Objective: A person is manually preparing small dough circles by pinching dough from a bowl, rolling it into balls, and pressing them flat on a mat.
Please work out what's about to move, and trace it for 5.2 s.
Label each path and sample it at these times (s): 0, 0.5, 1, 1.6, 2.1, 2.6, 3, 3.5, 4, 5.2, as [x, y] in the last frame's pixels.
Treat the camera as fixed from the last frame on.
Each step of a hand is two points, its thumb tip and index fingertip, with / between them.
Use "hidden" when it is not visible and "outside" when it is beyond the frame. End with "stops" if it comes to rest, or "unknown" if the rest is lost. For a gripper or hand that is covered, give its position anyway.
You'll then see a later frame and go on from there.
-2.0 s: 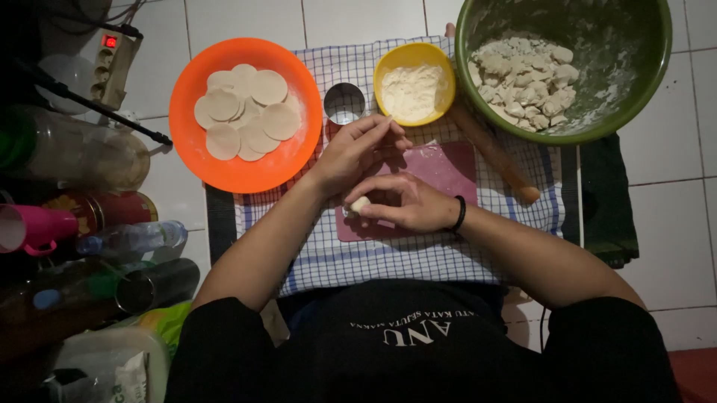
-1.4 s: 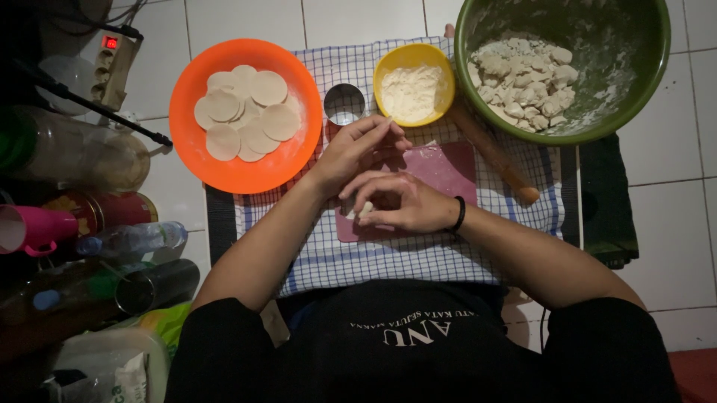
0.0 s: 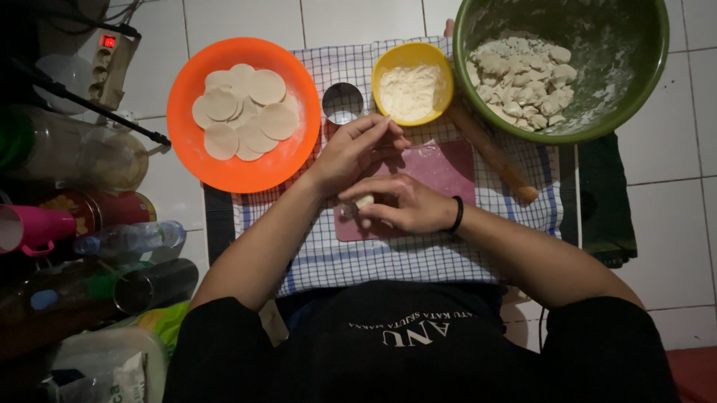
right hand: [366, 211]/[344, 201] [360, 211]/[341, 204] [362, 212]/[347, 200] [364, 197]/[341, 189] [368, 202]/[356, 206] [364, 208]/[341, 184] [368, 211]/[348, 187] [363, 201]/[350, 205] [363, 202]/[339, 197] [364, 225]/[348, 213]

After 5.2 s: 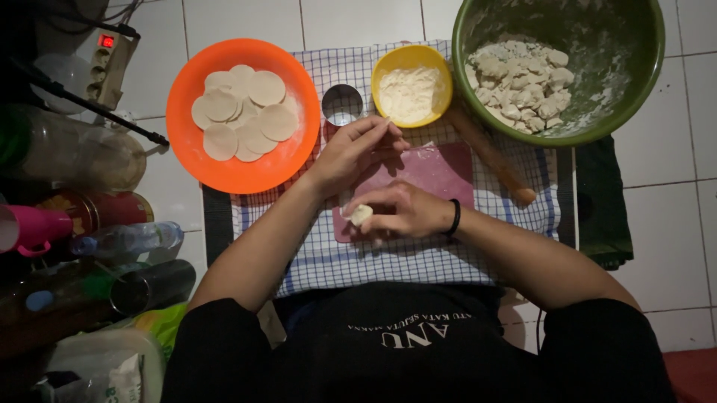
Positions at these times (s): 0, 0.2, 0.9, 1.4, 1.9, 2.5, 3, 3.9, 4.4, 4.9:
small white dough ball: [361, 214] [367, 215] [364, 215] [362, 215] [369, 209] [366, 207] [353, 209] [371, 175] [380, 174] [386, 184]
right hand: [363, 226]/[347, 214] [363, 219]/[352, 224] [360, 213]/[350, 218] [362, 225]/[347, 216] [364, 217]/[355, 223] [360, 211]/[350, 217] [363, 202]/[341, 201] [354, 207]/[350, 164] [373, 179]/[365, 171] [382, 187]/[374, 181]

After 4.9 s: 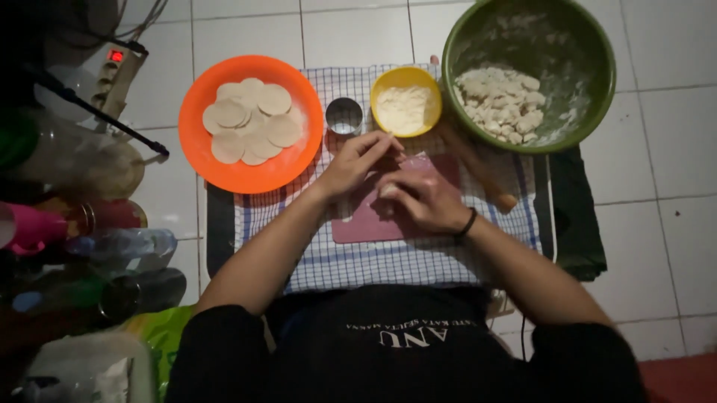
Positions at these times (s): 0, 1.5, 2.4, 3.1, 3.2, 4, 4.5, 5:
small white dough ball: [388, 190] [399, 184] [398, 176] [396, 169] [396, 173] [386, 187] [385, 181] [397, 170]
left hand: [390, 139]/[405, 152] [389, 141]/[407, 158] [393, 144]/[404, 157] [391, 141]/[407, 152] [388, 141]/[406, 151] [384, 143]/[404, 156] [382, 140]/[401, 156] [399, 157]/[409, 139]
right hand: [384, 193]/[375, 187] [389, 196]/[382, 191] [395, 193]/[385, 173] [396, 177]/[383, 159] [397, 179]/[383, 161] [393, 199]/[383, 173] [387, 192]/[376, 172] [399, 176]/[393, 146]

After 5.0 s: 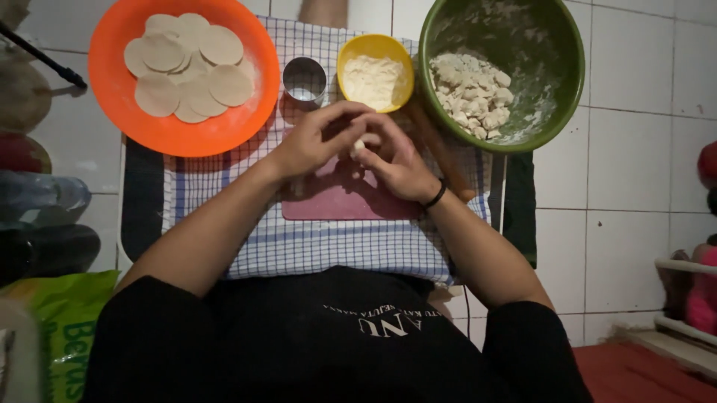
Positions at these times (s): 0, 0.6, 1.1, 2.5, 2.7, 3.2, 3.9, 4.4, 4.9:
small white dough ball: [358, 146] [347, 112] [338, 117] [349, 133] stops
left hand: [364, 130]/[374, 113] [344, 101]/[367, 105] [335, 98]/[351, 112] [355, 117]/[366, 123] stops
right hand: [359, 152]/[355, 119] [366, 144]/[359, 106] [353, 186]/[350, 185] [343, 176]/[337, 177] [339, 179]/[338, 176] [345, 183]/[346, 188] [345, 168]/[331, 166] [336, 183]/[338, 176] [340, 183]/[339, 172]

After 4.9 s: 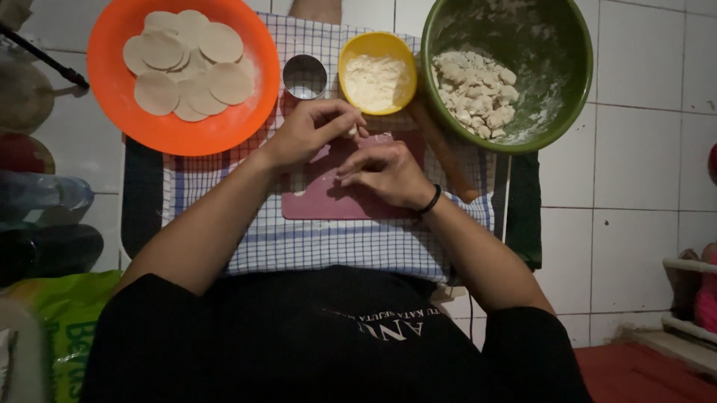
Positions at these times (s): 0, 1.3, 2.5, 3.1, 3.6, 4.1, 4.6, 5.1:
right hand: [341, 180]/[339, 170] [346, 168]/[361, 188] [349, 160]/[341, 167] [350, 161]/[362, 182] [346, 164]/[341, 171] [351, 157]/[330, 140] [343, 165]/[328, 144] [337, 172]/[335, 176]

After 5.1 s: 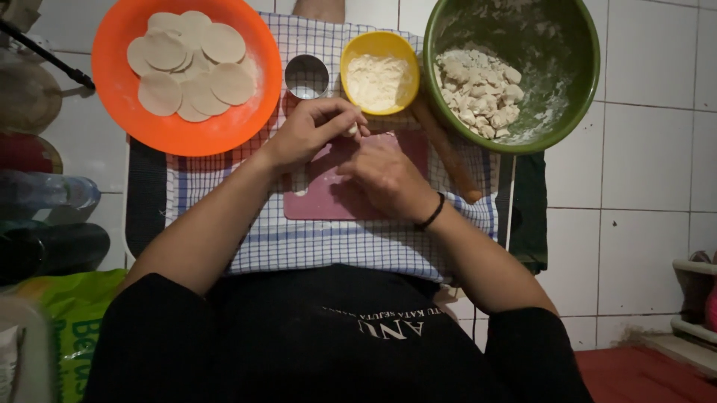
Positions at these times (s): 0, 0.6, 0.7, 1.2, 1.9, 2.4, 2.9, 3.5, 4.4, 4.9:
small white dough ball: [352, 130] [354, 128] [356, 134] [370, 153] hidden hidden hidden hidden hidden [369, 171]
left hand: [358, 113]/[368, 123] [357, 142]/[363, 120] [358, 150]/[360, 124] [371, 168]/[377, 149] [385, 182]/[383, 171] [386, 177]/[387, 174] [364, 212]/[383, 182] [384, 193]/[394, 176] [370, 201]/[378, 181] [374, 188]/[373, 150]
right hand: [341, 173]/[339, 176] [378, 159]/[367, 162] [380, 149]/[386, 155] [386, 138]/[386, 127] [390, 127]/[386, 117] [379, 129]/[371, 120] [386, 119]/[377, 114] [384, 121]/[372, 118] stops

